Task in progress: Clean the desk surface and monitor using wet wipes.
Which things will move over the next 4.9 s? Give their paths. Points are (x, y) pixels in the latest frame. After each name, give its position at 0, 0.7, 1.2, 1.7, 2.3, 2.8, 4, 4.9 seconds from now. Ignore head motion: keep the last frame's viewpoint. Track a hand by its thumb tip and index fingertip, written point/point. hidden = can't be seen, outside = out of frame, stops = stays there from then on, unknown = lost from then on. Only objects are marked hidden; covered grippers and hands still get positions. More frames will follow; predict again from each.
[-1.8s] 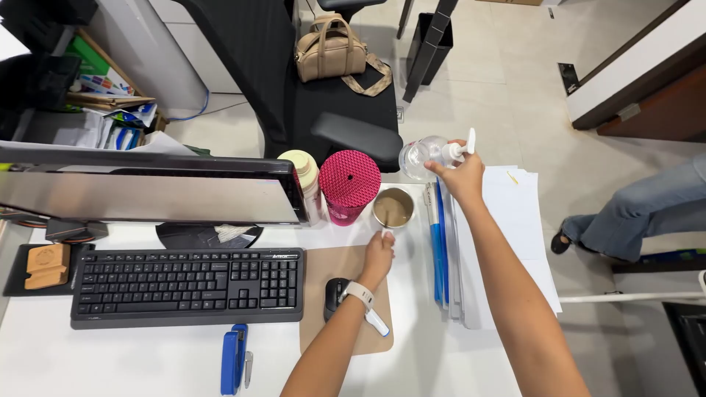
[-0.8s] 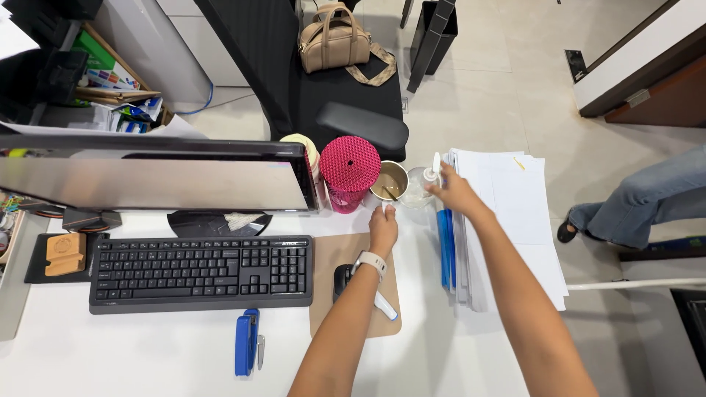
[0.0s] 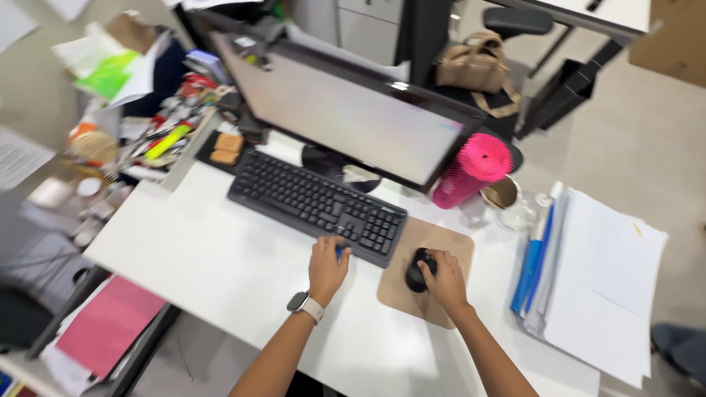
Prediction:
blue stapler: (339, 253) (217, 233) (170, 188) (148, 172) (94, 185) (41, 248) (52, 255) (81, 255)
small gray metal tool: (294, 266) (219, 252) (166, 206) hidden hidden (59, 197) hidden hidden
black computer mouse: (419, 270) (391, 258) stops
left hand: (347, 247)/(345, 239) (225, 249)/(212, 246) (177, 205)/(164, 197) (161, 187)/(147, 181) (112, 204)/(91, 192) (61, 252)/(38, 239) (70, 258)/(46, 244) (97, 259)/(72, 246)
right hand: (421, 263)/(428, 253) outside outside (213, 163)/(218, 166) (117, 187)/(119, 180) (83, 204)/(73, 197) (144, 217)/(140, 206) (150, 225)/(141, 206)

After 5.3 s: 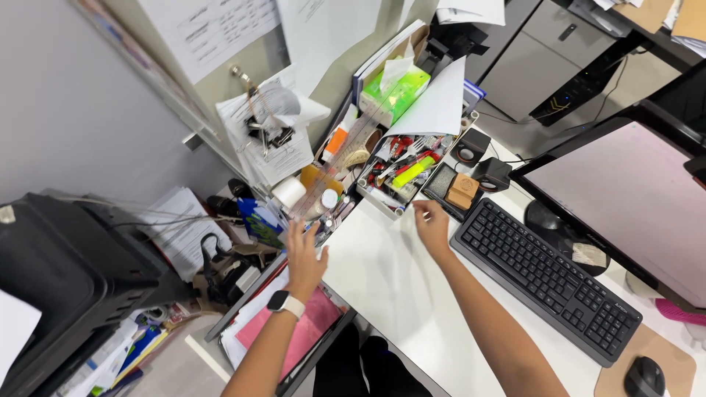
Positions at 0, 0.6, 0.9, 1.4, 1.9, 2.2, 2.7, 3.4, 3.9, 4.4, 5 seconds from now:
green wet wipes pack: (395, 93) (395, 93) (395, 93) (395, 93) (395, 93) (394, 94) (410, 55) (515, 318) (550, 377) outside (583, 390)
white wet wipe: hidden hidden hidden hidden hidden hidden hidden hidden hidden (566, 378) outside
left hand: (325, 248)/(314, 225) (386, 151)/(394, 140) (426, 149)/(418, 115) (424, 128)/(433, 93) (427, 67)/(434, 26) (405, 102)/(405, 65) (434, 70)/(425, 68) (507, 333)/(517, 334) outside/(547, 394) outside/(624, 383) (553, 388)/(565, 384)
right hand: (416, 209)/(412, 202) (441, 205)/(435, 200) (551, 222)/(528, 205) (601, 241)/(588, 204) (446, 277)/(442, 269) (445, 286)/(441, 279) (511, 325)/(509, 317) (577, 388)/(576, 379) outside/(559, 382) (574, 385)/(574, 375) outside

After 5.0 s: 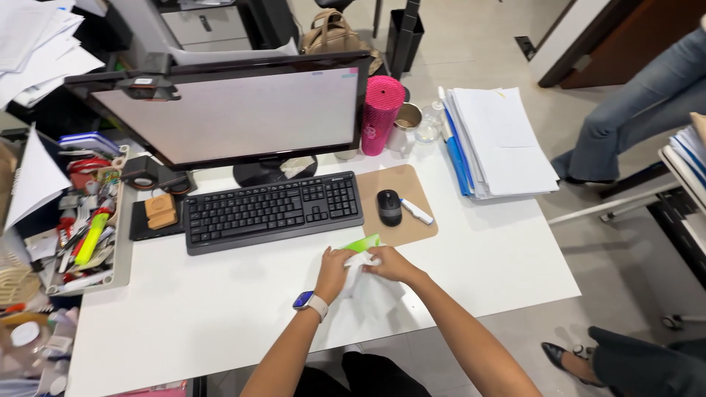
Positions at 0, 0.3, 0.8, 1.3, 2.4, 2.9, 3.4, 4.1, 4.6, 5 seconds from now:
green wet wipes pack: (361, 248) (366, 268) (360, 247) (367, 265) (375, 246) stops
white wet wipe: (359, 270) (368, 258) (375, 283) (401, 222) (459, 120) (464, 115) (460, 124) (461, 128) (485, 127) (480, 243)
left hand: (352, 266)/(356, 255) (364, 285)/(348, 251) (351, 285)/(349, 253) (358, 285)/(354, 251) (445, 111)/(439, 107) (443, 119)/(447, 101) (439, 126)/(446, 106) (439, 123)/(443, 105) (443, 118)/(455, 84) (371, 219)/(372, 199)
right hand: (362, 270)/(366, 257) (377, 249)/(377, 239) (370, 268)/(370, 238) (424, 206)/(423, 199) (468, 109)/(466, 111) (472, 101)/(460, 109) (475, 108)/(463, 116) (473, 114)/(458, 121) (505, 113)/(486, 114) (487, 270)/(467, 244)

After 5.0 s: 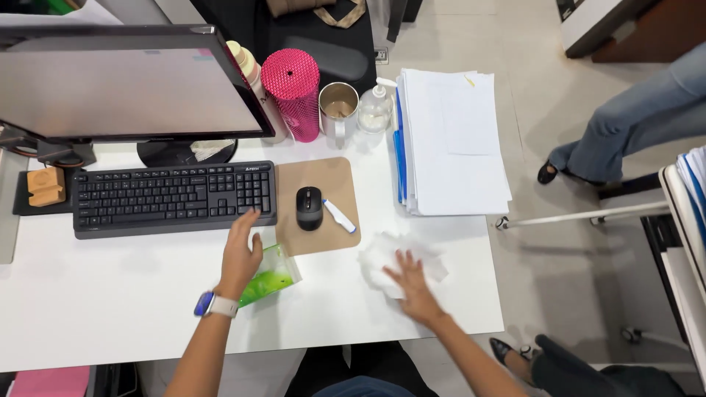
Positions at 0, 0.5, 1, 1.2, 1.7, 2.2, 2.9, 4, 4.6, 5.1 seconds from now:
black computer mouse: (309, 208) (309, 208) (309, 208) (309, 208) (330, 212) (440, 159) (466, 138) stops
tan mouse pad: (317, 206) (317, 206) (316, 201) (319, 202) (333, 211) (447, 156) (462, 135) stops
white marker with blue ends: (340, 216) (340, 216) (340, 216) (340, 216) (351, 219) (480, 169) (497, 142) (440, 137) stops
white wet wipe: (400, 265) (402, 247) (414, 260) (413, 254) (413, 254) (413, 254) (413, 254) (378, 256) (378, 171) (370, 173)
left hand: (259, 237)/(261, 214) (299, 255)/(306, 244) (279, 229)/(278, 222) (285, 228)/(279, 223) (306, 237)/(305, 227) (407, 184)/(408, 173) (384, 156)/(387, 151) (254, 244)/(247, 236) (278, 243)/(281, 239) (294, 234)/(298, 230)
right hand: (399, 298)/(383, 265) (383, 239)/(404, 220) (395, 244)/(417, 227) (359, 227)/(376, 208) (353, 230)/(369, 221) (480, 179)/(496, 170) (493, 152)/(503, 145) (369, 241)/(390, 224) (368, 155)/(392, 142) (359, 156)/(386, 146)

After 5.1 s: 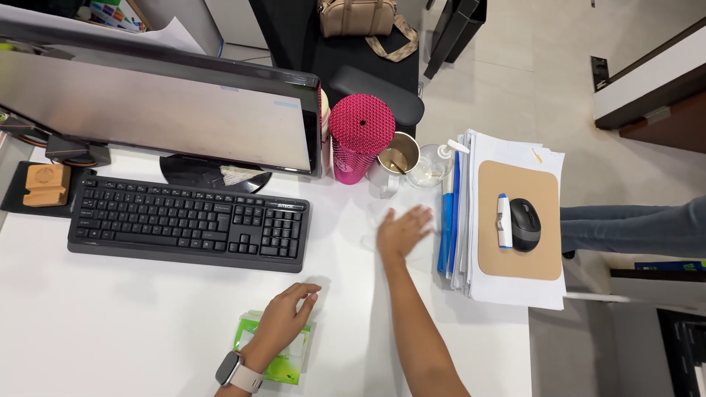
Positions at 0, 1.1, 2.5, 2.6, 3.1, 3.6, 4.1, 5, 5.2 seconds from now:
green wet wipes pack: (274, 347) (274, 347) (190, 302) (192, 304) (193, 308) (199, 306) (199, 306) (143, 349) (161, 338)
white wet wipe: (399, 230) (403, 265) (344, 299) (382, 245) (405, 339) (285, 342) (502, 360) (336, 372) (479, 362)
left hand: (315, 296)/(319, 289) (299, 297)/(304, 292) (219, 335)/(201, 269) (218, 332)/(198, 269) (216, 326)/(195, 265) (229, 318)/(200, 258) (228, 314)/(195, 260) (177, 353)/(130, 300) (192, 346)/(156, 290)
right hand: (390, 210)/(421, 205) (387, 251)/(419, 238) (324, 304)/(337, 275) (365, 244)/(387, 227) (391, 325)/(402, 307) (267, 345)/(276, 315) (482, 347)/(497, 327) (320, 376)/(319, 349) (458, 363)/(472, 338)

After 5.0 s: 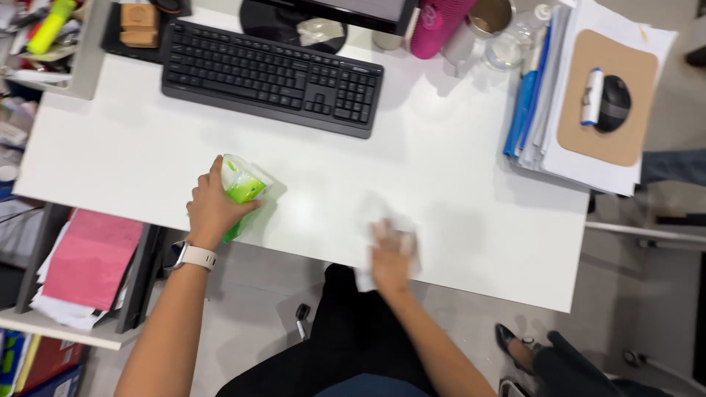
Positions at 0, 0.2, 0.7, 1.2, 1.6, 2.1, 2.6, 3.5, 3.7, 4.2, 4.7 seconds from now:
green wet wipes pack: (239, 193) (252, 187) (293, 196) (288, 208) (294, 212) (400, 141) (418, 88) (410, 116) (390, 152) (327, 174) (312, 166)
white wet wipe: (388, 246) (520, 248) (374, 234) (427, 133) (399, 101) (453, 135) (456, 140) (449, 148) (433, 170) (386, 164) (442, 135)
left hand: (260, 207)/(218, 157) (271, 205)/(238, 153) (307, 212)/(278, 159) (302, 235)/(278, 179) (308, 244)/(292, 183) (395, 179)/(405, 116) (408, 110)/(430, 75) (406, 152)/(419, 100) (387, 189)/(396, 136) (333, 202)/(311, 154) (322, 192)/(290, 148)
right hand: (374, 248)/(375, 225) (499, 248)/(515, 229) (361, 248)/(350, 228) (409, 135)/(414, 110) (380, 104)/(373, 80) (440, 135)/(451, 113) (451, 133)/(471, 116) (433, 151)/(443, 128) (420, 174)/(421, 150) (368, 168)/(370, 141) (429, 131)/(447, 111)

